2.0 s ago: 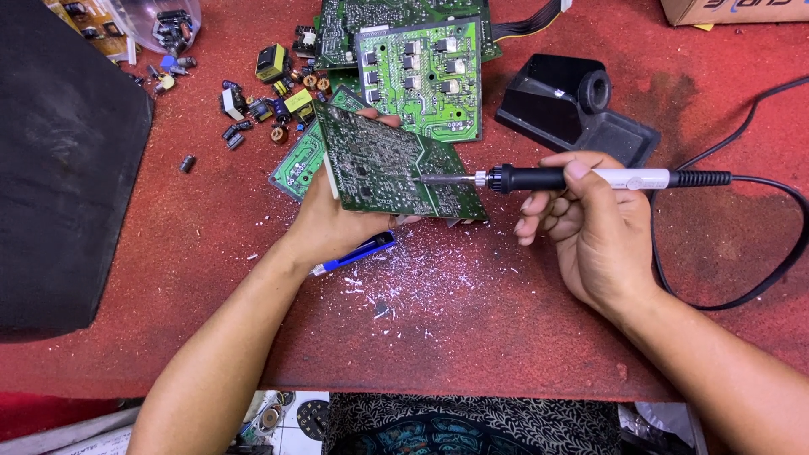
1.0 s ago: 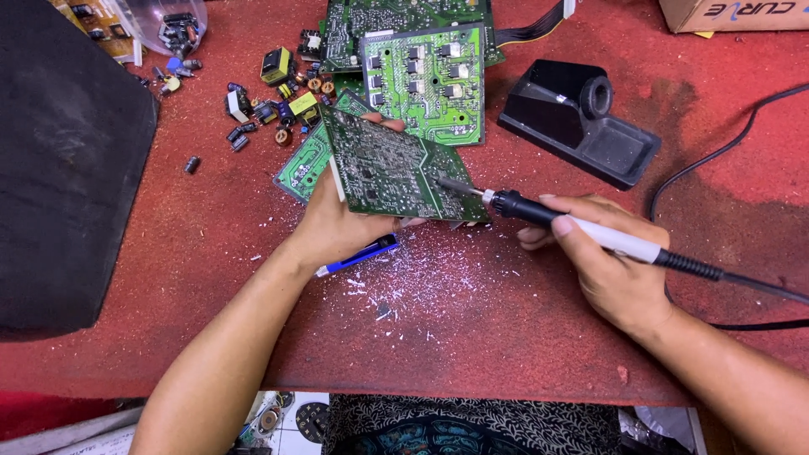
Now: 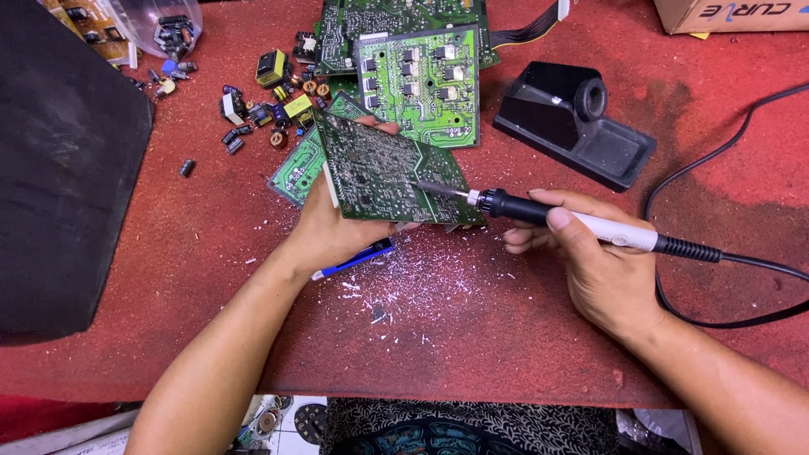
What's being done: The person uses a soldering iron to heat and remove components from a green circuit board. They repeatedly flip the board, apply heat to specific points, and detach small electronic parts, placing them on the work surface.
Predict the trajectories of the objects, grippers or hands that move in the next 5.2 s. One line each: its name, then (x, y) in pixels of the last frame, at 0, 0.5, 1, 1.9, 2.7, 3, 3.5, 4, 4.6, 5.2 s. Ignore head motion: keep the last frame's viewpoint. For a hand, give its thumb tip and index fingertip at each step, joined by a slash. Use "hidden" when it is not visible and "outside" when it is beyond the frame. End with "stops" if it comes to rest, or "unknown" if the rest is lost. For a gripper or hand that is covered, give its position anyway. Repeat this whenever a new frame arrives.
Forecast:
dark green circuit board with brown component side: (392, 174) (393, 178) (393, 179) (394, 179) (394, 179) (395, 179) (396, 171) (398, 121) (388, 126) (385, 126)
soldering iron: (573, 221) (575, 205) (571, 187) (560, 196) (567, 207) (568, 209) (599, 217) (486, 171) (481, 167) (470, 185)
left hand: (415, 225)/(379, 127) (416, 227)/(377, 128) (419, 228)/(384, 134) (418, 227)/(387, 132) (416, 227)/(383, 133) (415, 228)/(378, 129) (420, 225)/(374, 126) (433, 182)/(387, 133) (439, 173)/(400, 157) (430, 186)/(394, 165)
right hand: (553, 216)/(535, 193) (550, 196)/(530, 182) (559, 172)/(537, 177) (559, 179)/(531, 187) (557, 195)/(532, 187) (557, 195)/(531, 186) (566, 212)/(560, 171) (445, 185)/(456, 138) (440, 171)/(447, 134) (434, 193)/(437, 153)

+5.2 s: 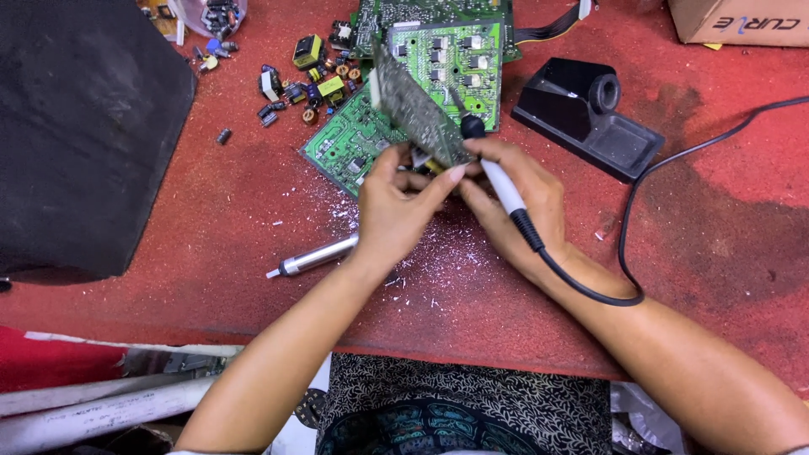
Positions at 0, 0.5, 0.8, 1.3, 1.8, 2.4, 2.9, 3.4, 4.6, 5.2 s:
dark green circuit board with brown component side: (420, 114) (407, 133) (405, 140) (404, 138) (417, 125) (417, 122) (415, 133) (413, 130) (448, 118) (456, 118)
soldering iron: (496, 173) (494, 183) (498, 182) (491, 186) (508, 172) (504, 173) (620, 135) (602, 192) (615, 163) (615, 157)
left hand: (457, 173)/(423, 153) (446, 190)/(416, 172) (450, 188)/(419, 182) (450, 211)/(417, 175) (437, 187)/(418, 156) (433, 179)/(421, 146) (414, 177)/(411, 156) (414, 189)/(406, 159) (478, 213)/(418, 114) (482, 217)/(426, 107)
right hand: (460, 180)/(467, 141) (459, 192)/(467, 156) (465, 189)/(472, 155) (459, 193)/(465, 157) (469, 178)/(476, 140) (462, 181)/(477, 144) (594, 122)/(574, 86) (570, 184)/(553, 159) (608, 147)/(581, 132) (606, 140)/(578, 128)

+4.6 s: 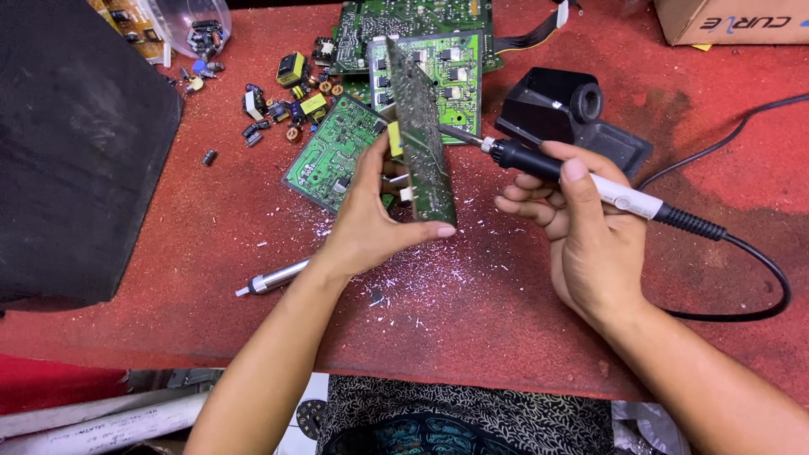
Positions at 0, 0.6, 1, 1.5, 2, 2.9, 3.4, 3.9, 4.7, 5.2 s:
dark green circuit board with brown component side: (420, 136) (425, 137) (422, 145) (426, 148) (425, 150) (423, 148) (421, 150) stops
soldering iron: (584, 181) (586, 174) (579, 177) (572, 183) (568, 185) (549, 194) (559, 177) (550, 178) (544, 197) (524, 224)
small yellow transformer: (394, 139) (404, 139) (398, 147) (399, 154) (400, 154) (396, 158) (390, 158) (391, 156) (392, 152) (392, 159)
left hand: (452, 233)/(391, 132) (455, 237)/(396, 127) (450, 239)/(396, 138) (456, 239)/(391, 142) (458, 240)/(394, 143) (457, 238)/(390, 146) (454, 234)/(386, 148) (455, 232)/(388, 147) (454, 235)/(386, 137) (459, 236)/(387, 148)
right hand: (575, 166)/(551, 149) (575, 158)/(549, 144) (566, 166)/(541, 150) (556, 171)/(535, 155) (552, 175)/(531, 158) (524, 187)/(519, 163) (550, 164)/(529, 153) (544, 165)/(524, 155) (525, 186)/(516, 167) (500, 220)/(495, 190)

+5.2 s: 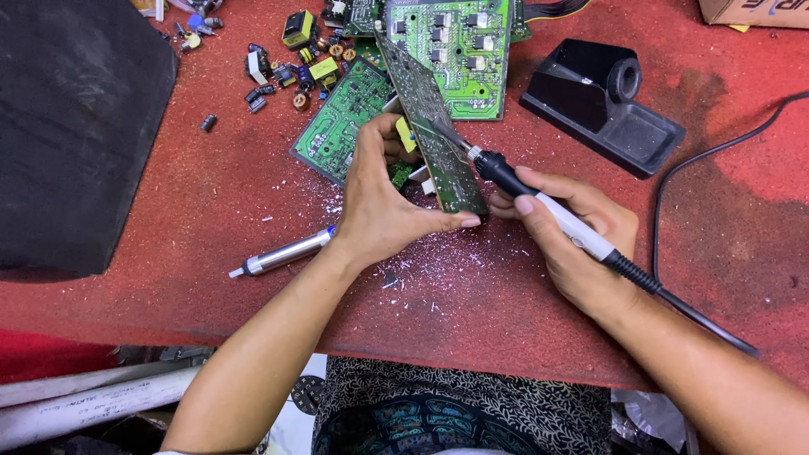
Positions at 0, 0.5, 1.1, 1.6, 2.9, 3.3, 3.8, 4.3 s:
dark green circuit board with brown component side: (432, 128) (451, 126) (457, 125) (436, 133) (442, 130) (453, 132) (464, 135) (489, 123)
soldering iron: (550, 210) (537, 196) (548, 191) (535, 189) (769, 102) outside (703, 113) (703, 113)
small yellow transformer: (406, 134) (442, 124) (444, 124) (423, 140) (422, 131) (429, 129) (438, 125) (487, 126)
light green circuit board with grey border: (346, 121) (346, 121) (346, 121) (312, 159) (326, 163) stops
left hand: (475, 220)/(400, 122) (481, 224)/(425, 111) (452, 145)/(431, 107) (437, 154)/(406, 134) (438, 133)/(413, 141) (445, 132)/(406, 128) (469, 124)/(400, 31) (433, 159)/(445, 70)
right hand: (521, 205)/(517, 172) (473, 215)/(509, 164) (519, 181)/(528, 159) (510, 184)/(521, 155) outside/(780, 87) outside (627, 131)/(656, 180) (559, 123)/(555, 95)

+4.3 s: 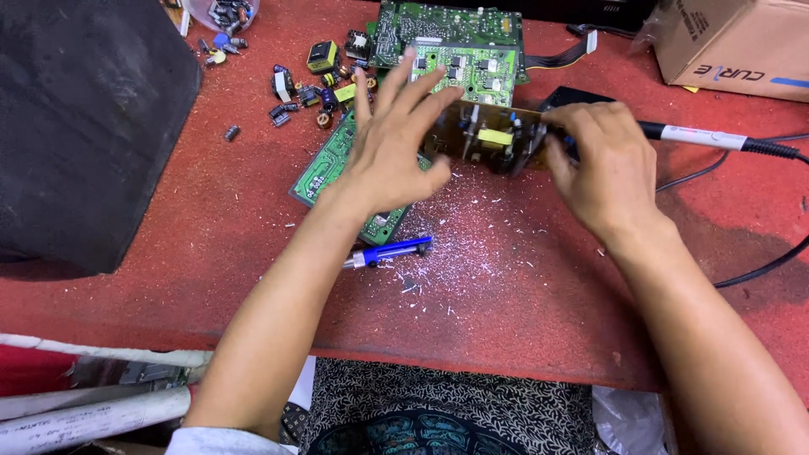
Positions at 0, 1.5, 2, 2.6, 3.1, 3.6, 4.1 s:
dark green circuit board with brown component side: (496, 136) (482, 118) (483, 121) (479, 121) (482, 115) (494, 127) (464, 186)
small yellow transformer: (494, 139) hidden (477, 125) (475, 127) (477, 125) (516, 84) (477, 150)
left hand: (447, 164)/(462, 90) (454, 155)/(446, 75) (456, 154)/(452, 74) (459, 156)/(453, 75) (454, 150)/(454, 71) (457, 155)/(449, 68) (416, 212)/(411, 194)
right hand: (552, 140)/(551, 117) (467, 137)/(469, 105) (477, 142)/(482, 101) (477, 144)/(482, 105) (480, 144)/(492, 119) (507, 95)/(540, 74) (473, 165)/(476, 156)

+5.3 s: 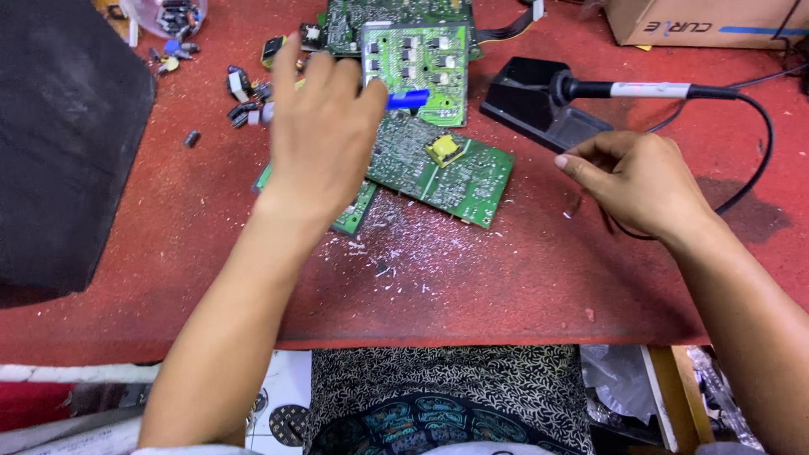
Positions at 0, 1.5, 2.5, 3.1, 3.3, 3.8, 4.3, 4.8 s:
soldering iron: (629, 90) (618, 101) (573, 160) (581, 154) (551, 156) (518, 175) (507, 176) (516, 187)
small yellow transformer: (442, 149) (404, 145) (412, 153) (410, 149) (391, 150) stops
left hand: (355, 96)/(361, 105) (414, 160)/(402, 132) (406, 173)/(404, 146) (409, 173)/(413, 137) (397, 172)/(384, 138) stops
right hand: (563, 163)/(569, 166) (611, 108)/(612, 105) (538, 168)/(546, 154) (549, 156)/(552, 144) (522, 168)/(526, 142) (489, 192)/(492, 168) (475, 196)/(476, 171) (486, 201)/(486, 181)

